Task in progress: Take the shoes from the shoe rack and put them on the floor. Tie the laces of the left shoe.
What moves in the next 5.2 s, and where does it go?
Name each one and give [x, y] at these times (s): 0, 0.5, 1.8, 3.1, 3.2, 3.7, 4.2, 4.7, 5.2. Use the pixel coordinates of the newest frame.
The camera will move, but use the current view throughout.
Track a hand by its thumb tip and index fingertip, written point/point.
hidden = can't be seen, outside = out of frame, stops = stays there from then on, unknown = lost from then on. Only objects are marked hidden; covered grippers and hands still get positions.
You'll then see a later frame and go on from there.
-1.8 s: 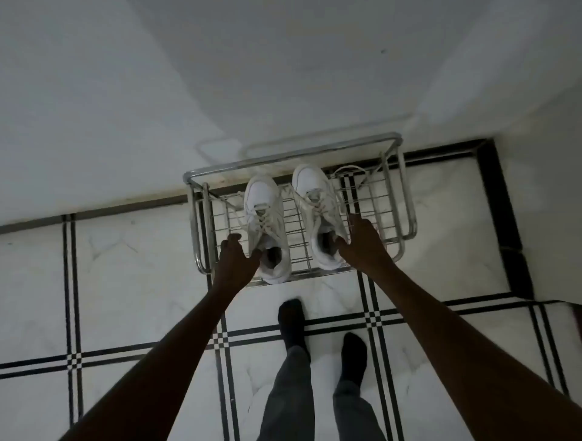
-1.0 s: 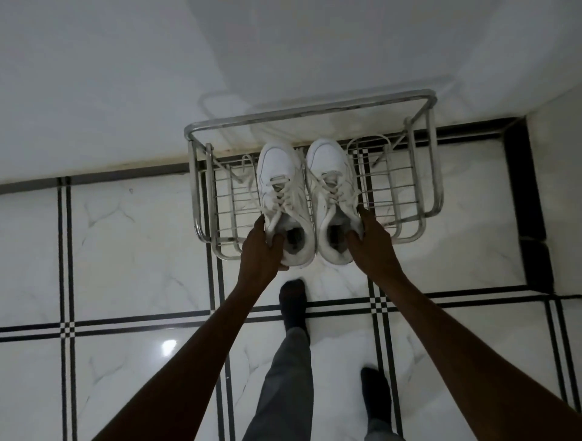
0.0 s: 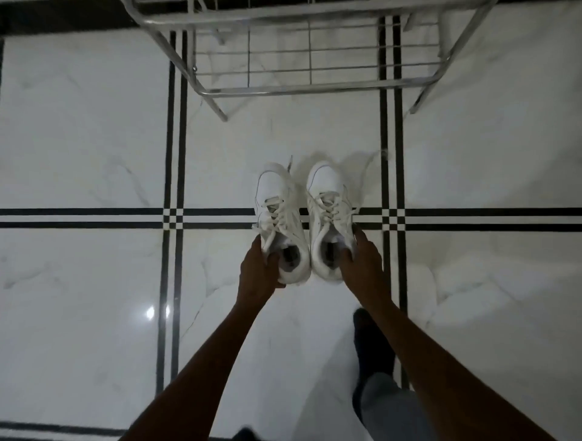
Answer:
white sneaker: [282, 223] [282, 230] [261, 251] [261, 250] [259, 252] [258, 252] [258, 254] stops
white sneaker: [330, 220] [316, 228] [306, 250] stops
left hand: [272, 252]/[267, 236] [278, 247]/[268, 235] [225, 230]/[232, 217] [235, 234]/[219, 213] [237, 236]/[215, 218] [243, 241]/[244, 252] [249, 244]/[248, 249] [235, 246]/[233, 247] [236, 240]/[235, 247]
right hand: [343, 248]/[350, 227] [323, 244]/[342, 228] [267, 218]/[259, 219] [262, 242]/[262, 233] [259, 244]/[261, 238] [265, 248]/[269, 248] [263, 243]/[264, 244] [274, 239]/[273, 238] [262, 231]/[260, 240]

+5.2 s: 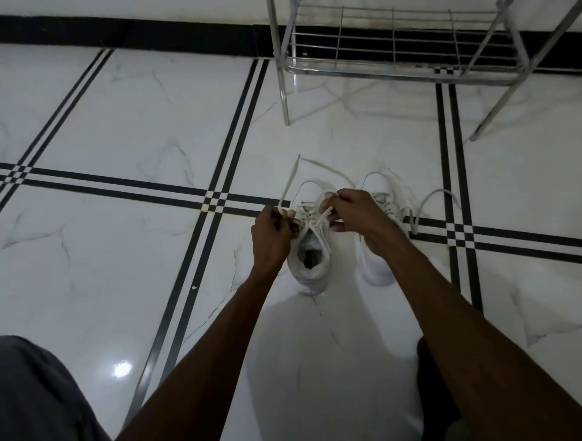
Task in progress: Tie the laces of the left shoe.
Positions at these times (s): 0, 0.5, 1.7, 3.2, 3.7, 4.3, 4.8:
left hand: [291, 210]/[287, 220] [293, 201]/[293, 211] [293, 181]/[308, 198] [311, 210]/[297, 231] [295, 220]/[292, 222] [287, 219]/[288, 225] [300, 224]/[293, 229]
right hand: [328, 198]/[322, 209] [320, 197]/[319, 197] [317, 196]/[316, 193] [315, 212]/[323, 222] [332, 218]/[327, 226] [332, 225]/[328, 229] [325, 227]/[327, 233]

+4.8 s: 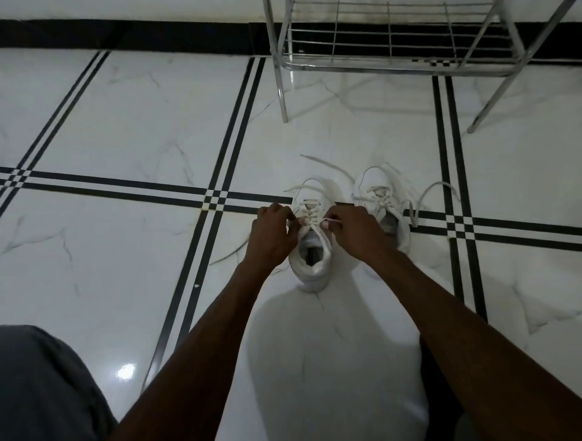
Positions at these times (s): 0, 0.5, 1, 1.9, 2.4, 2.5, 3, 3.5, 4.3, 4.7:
left hand: [301, 219]/[294, 224] [279, 208]/[284, 224] [295, 179]/[303, 195] [306, 206]/[297, 186] [301, 207]/[295, 191] [294, 207]/[298, 189] [277, 217]/[283, 217] [271, 226]/[272, 226] [278, 227]/[284, 220] [300, 223]/[301, 220]
right hand: [326, 222]/[328, 227] [327, 201]/[328, 218] [317, 192]/[309, 188] [309, 194]/[309, 194] [314, 211]/[311, 209] [313, 208]/[312, 207] [341, 213]/[347, 214] [358, 216]/[361, 217] [344, 207]/[355, 198] [326, 227]/[316, 223]

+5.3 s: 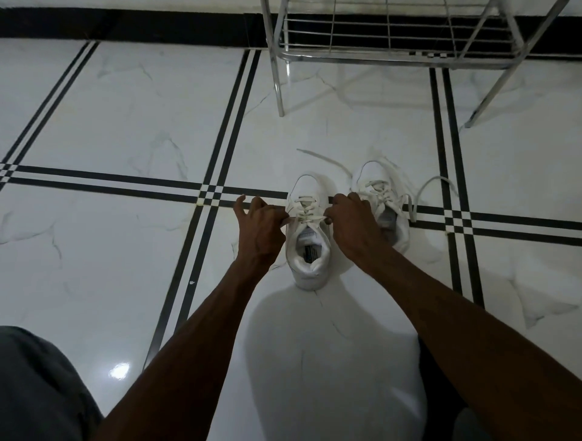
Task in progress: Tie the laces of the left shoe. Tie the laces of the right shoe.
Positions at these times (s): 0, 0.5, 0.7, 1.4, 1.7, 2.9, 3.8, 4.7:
white sneaker: [308, 232] [309, 230] [304, 226] [308, 212] stops
white sneaker: [382, 206] [382, 206] [382, 206] [419, 201] [430, 202] [424, 211] [425, 210] [421, 215]
left hand: [279, 222]/[282, 230] [292, 211]/[291, 213] [291, 201]/[295, 207] [385, 207]/[370, 205] [388, 213]/[372, 200] [381, 205]/[368, 215] [355, 193]/[345, 204] [374, 170]/[374, 193]
right hand: [336, 218]/[332, 223] [321, 222]/[320, 213] [313, 216]/[306, 217] [399, 202]/[405, 198] [390, 214]/[394, 207] [389, 196]/[387, 196] [389, 194]/[388, 197] [385, 192]/[385, 185]

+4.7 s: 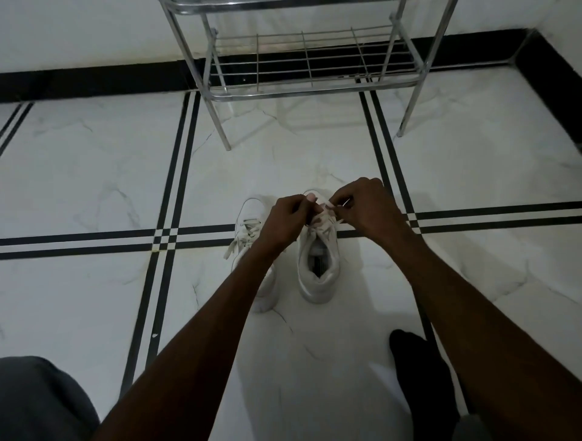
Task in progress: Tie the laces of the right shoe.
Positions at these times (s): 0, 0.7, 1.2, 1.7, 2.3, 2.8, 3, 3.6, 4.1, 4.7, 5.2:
left hand: [313, 192]/[319, 213] [313, 193]/[321, 211] [290, 178]/[290, 185] [307, 196]/[315, 215] [291, 203]/[298, 230] [305, 217]/[306, 236] [298, 219]/[300, 239] [294, 232]/[300, 238] [292, 233]/[305, 219] [301, 195]/[309, 216] [305, 209]/[318, 203]
right hand: [328, 210]/[327, 204] [316, 207]/[318, 201] [325, 207]/[332, 204] [314, 208]/[321, 206] [338, 214]/[334, 226] [332, 217]/[337, 227] [340, 217]/[344, 227] [338, 220]/[344, 230] [339, 228]/[334, 226] [339, 187]/[328, 207] [327, 209]/[326, 196]

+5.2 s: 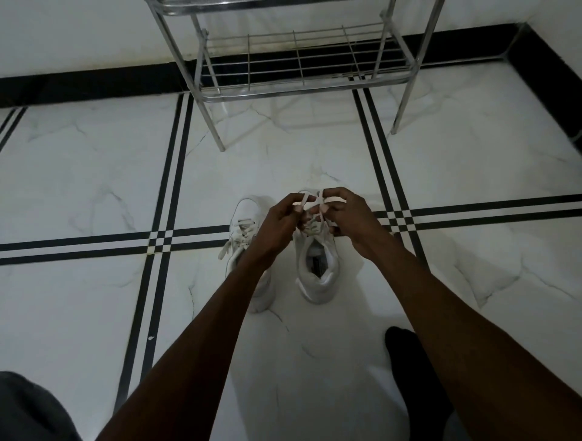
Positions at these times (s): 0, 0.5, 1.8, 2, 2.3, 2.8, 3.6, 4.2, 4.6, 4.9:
left hand: [298, 208]/[312, 202] [304, 216]/[296, 196] [275, 233]/[285, 230] [271, 231]/[278, 235] [271, 215]/[273, 222] [269, 230]/[273, 237] [288, 240]/[293, 223] [270, 252]/[283, 247] [273, 253]/[283, 251] [272, 254]/[281, 252]
right hand: [320, 208]/[319, 195] [310, 213]/[307, 207] [342, 225]/[350, 222] [345, 231]/[353, 232] [347, 228]/[356, 228] [354, 226]/[362, 226] [344, 245]/[339, 227] [354, 233]/[348, 241] [355, 235]/[345, 239] [352, 240]/[345, 247]

